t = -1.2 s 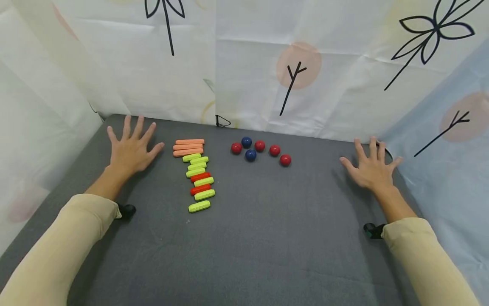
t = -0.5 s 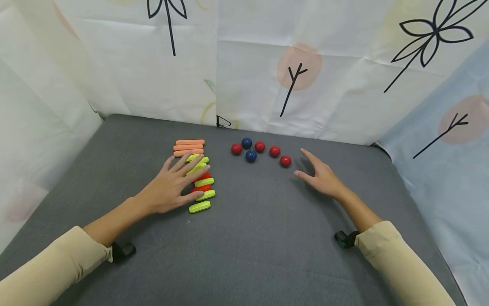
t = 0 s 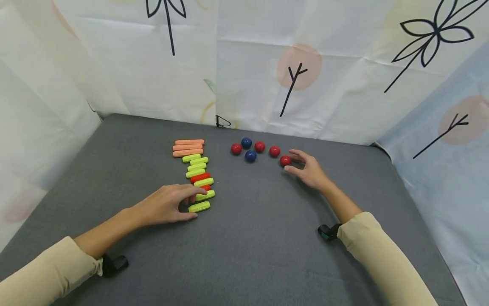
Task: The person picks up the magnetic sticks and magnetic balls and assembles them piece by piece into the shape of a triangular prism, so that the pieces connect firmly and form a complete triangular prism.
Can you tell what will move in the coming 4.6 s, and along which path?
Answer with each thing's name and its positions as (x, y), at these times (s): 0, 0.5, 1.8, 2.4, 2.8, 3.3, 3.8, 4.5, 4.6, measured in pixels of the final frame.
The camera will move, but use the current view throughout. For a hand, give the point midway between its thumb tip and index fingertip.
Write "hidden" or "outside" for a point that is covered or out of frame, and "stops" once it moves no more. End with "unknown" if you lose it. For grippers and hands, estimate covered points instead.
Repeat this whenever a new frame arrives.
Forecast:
red magnetic ball: (285, 162) (281, 174) (267, 194) (268, 193) (268, 193) (268, 193) (268, 193) (273, 199) (273, 199)
yellow magnetic stick: (199, 207) (209, 204) (253, 191) (253, 189) (253, 189) (253, 189) (253, 189) (269, 184) (272, 183)
red magnetic ball: (236, 149) (236, 149) (236, 149) (236, 149) (237, 153) (236, 173) (238, 183) (265, 171) (269, 171)
left hand: (199, 206) (207, 204) (252, 188) (237, 145) (236, 149) (235, 175) (238, 184) (221, 183) (215, 189)
right hand: (287, 160) (281, 174) (265, 193) (267, 193) (266, 193) (266, 193) (266, 192) (273, 201) (274, 201)

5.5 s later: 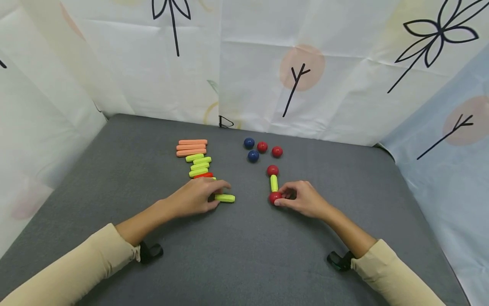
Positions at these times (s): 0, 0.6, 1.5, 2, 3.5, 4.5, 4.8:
yellow magnetic stick: (225, 198) (255, 191) (260, 193) stops
red magnetic stick: (203, 189) (203, 189) (203, 189) (203, 190) (258, 176) stops
left hand: (223, 196) (252, 187) (227, 179) (206, 190) (257, 170) (255, 153) (249, 156)

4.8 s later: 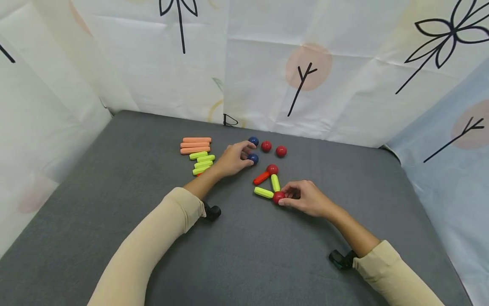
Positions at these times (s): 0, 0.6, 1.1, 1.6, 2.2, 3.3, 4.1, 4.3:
blue magnetic ball: (253, 159) (247, 185) (249, 189) (249, 189) (248, 190) stops
left hand: (253, 155) (248, 180) (250, 183) (250, 180) (250, 179) (231, 176) (213, 182) (216, 181)
right hand: (279, 200) (279, 200) (278, 189) (269, 169) (267, 169) (277, 194) stops

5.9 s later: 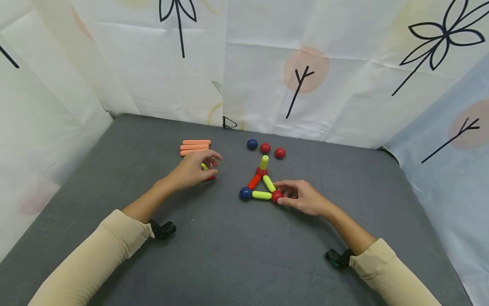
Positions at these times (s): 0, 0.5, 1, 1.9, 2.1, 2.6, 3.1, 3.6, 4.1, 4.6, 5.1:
red magnetic stick: (210, 178) (210, 178) (239, 178) (248, 188) stops
blue magnetic ball: (252, 144) (252, 144) (252, 144) (252, 144) (252, 144) (252, 144) (252, 147) (260, 146) (267, 156) stops
left hand: (218, 168) (214, 177) (241, 176) (249, 189) (251, 183) (250, 145) (255, 146) (259, 140) (267, 151) (266, 138) (269, 147)

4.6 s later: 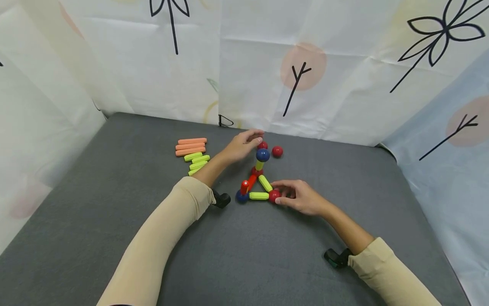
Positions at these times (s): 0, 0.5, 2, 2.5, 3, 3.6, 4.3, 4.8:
red magnetic ball: (263, 145) (264, 146) (248, 180) stops
long orange magnetic stick: (190, 151) (190, 151) (190, 151) (190, 151) (190, 152) (226, 158) (247, 170) (254, 174)
left hand: (262, 137) (266, 146) (244, 168) (193, 147) (187, 152) (222, 158) (244, 171) (251, 173)

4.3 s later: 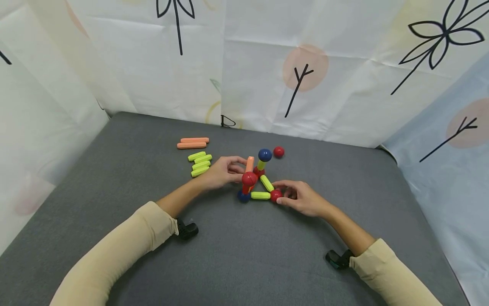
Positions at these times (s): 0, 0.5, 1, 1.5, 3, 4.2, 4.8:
red magnetic ball: (276, 196) (276, 196) (276, 197) (276, 196) (277, 197) (266, 199) (259, 199)
red magnetic ball: (259, 173) (259, 173) (259, 173) (259, 173) (259, 173) (270, 172) (273, 174)
yellow magnetic stick: (261, 196) (261, 196) (261, 196) (261, 196) (261, 196) (253, 188) (250, 185)
blue magnetic ball: (244, 197) (244, 197) (244, 197) (244, 197) (244, 197) (244, 181) (244, 176)
yellow magnetic stick: (261, 166) hidden hidden hidden hidden (272, 167) (275, 169)
red magnetic stick: (246, 190) (246, 190) (246, 190) (246, 190) (246, 190) (243, 172) (244, 167)
blue magnetic ball: (265, 155) (265, 155) (265, 155) (265, 155) (265, 155) (277, 157) (280, 159)
red magnetic ball: (249, 179) (249, 179) (249, 179) (249, 179) (249, 179) (245, 162) (246, 156)
long orange magnetic stick: (249, 169) (256, 173) (256, 174) (256, 174) hidden (258, 169) (260, 167)
yellow magnetic stick: (200, 172) (200, 172) (201, 172) (201, 172) (259, 167) (262, 159) (263, 157)
left hand: (247, 171) (253, 173) (234, 164) (201, 168) (258, 159) (244, 172) (244, 167)
right hand: (273, 194) (273, 194) (273, 194) (273, 195) (274, 194) (271, 202) (267, 202)

